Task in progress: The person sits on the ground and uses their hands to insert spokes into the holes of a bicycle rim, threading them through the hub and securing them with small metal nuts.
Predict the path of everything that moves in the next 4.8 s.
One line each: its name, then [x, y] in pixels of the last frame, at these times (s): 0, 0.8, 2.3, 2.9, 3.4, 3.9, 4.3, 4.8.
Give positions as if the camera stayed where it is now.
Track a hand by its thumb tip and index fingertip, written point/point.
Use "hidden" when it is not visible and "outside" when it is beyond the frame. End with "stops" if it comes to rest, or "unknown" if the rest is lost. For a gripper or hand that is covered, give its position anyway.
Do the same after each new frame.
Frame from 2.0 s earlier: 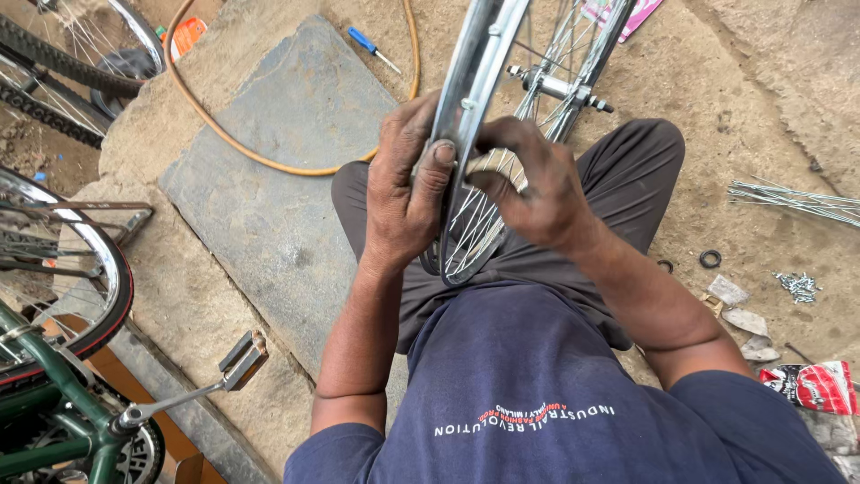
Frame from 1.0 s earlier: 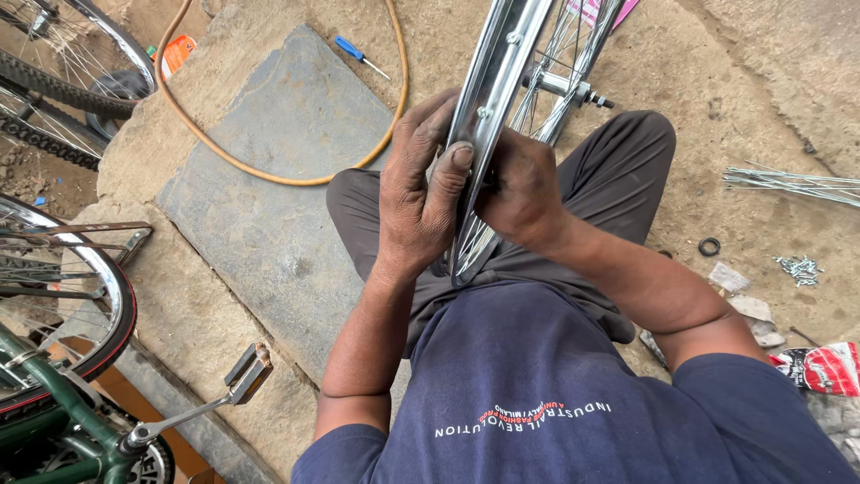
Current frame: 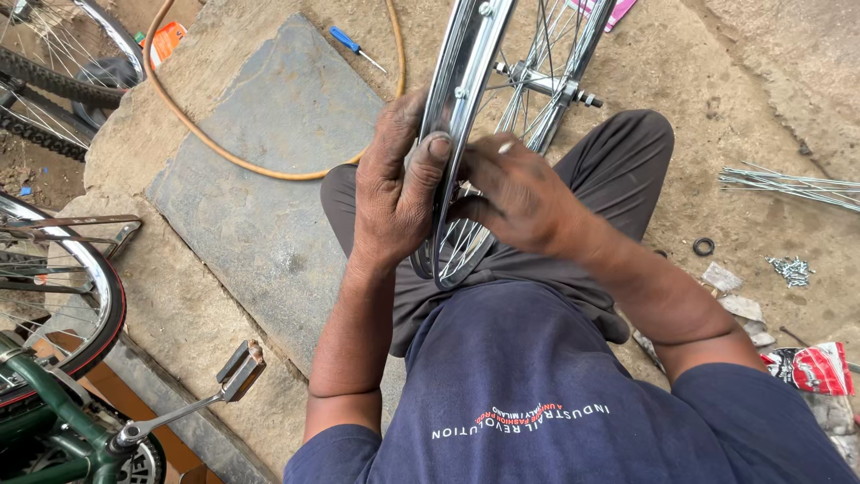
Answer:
silver spoked bicycle wheel: [504, 91] [516, 92] [519, 90] [515, 95] [526, 91] [524, 89] [530, 84] [541, 83]
left hand: [441, 140]/[434, 92] [433, 152]/[424, 104] [428, 153]/[417, 102] [430, 126]/[426, 77] [439, 159]/[436, 114] [435, 162]/[431, 117] [433, 135]/[433, 93] [449, 155]/[450, 109]
right hand: [450, 204]/[446, 174] [459, 146]/[449, 121] [442, 187]/[426, 131] [451, 183]/[469, 162] [460, 174]/[457, 144] [464, 172]/[457, 151] [445, 174]/[457, 165] [473, 171]/[469, 139]

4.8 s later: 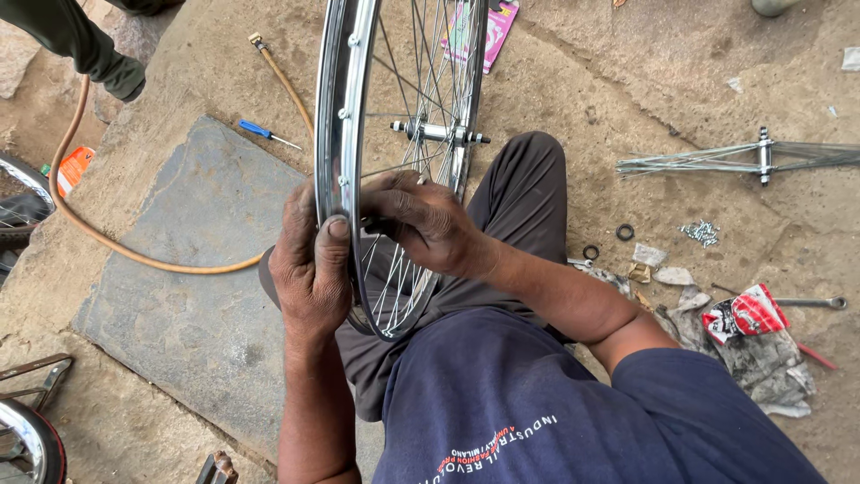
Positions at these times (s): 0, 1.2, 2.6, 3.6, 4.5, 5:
silver spoked bicycle wheel: [403, 141] [407, 151] [376, 153] [370, 162] [382, 161] [383, 161]
left hand: [341, 221]/[333, 181] [353, 238]/[349, 191] [319, 225]/[305, 184] [306, 183]/[294, 147] [338, 232]/[327, 187] [336, 228]/[321, 185]
right hand: [372, 227]/[355, 202] [380, 227]/[358, 216] [356, 215]/[334, 201] [342, 241]/[347, 235] [348, 236]/[342, 213] [356, 235]/[364, 219]

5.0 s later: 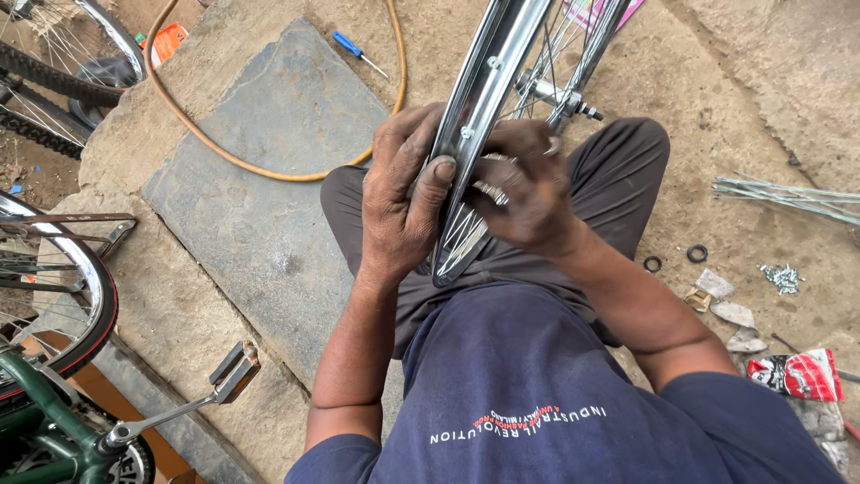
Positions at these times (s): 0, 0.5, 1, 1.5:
left hand: [452, 162]/[446, 111] [451, 139]/[443, 87] [441, 134]/[437, 82] [437, 133]/[426, 79]
right hand: [458, 176]/[476, 161] [489, 111]/[479, 97] [455, 170]/[481, 123] [470, 156]/[441, 130]

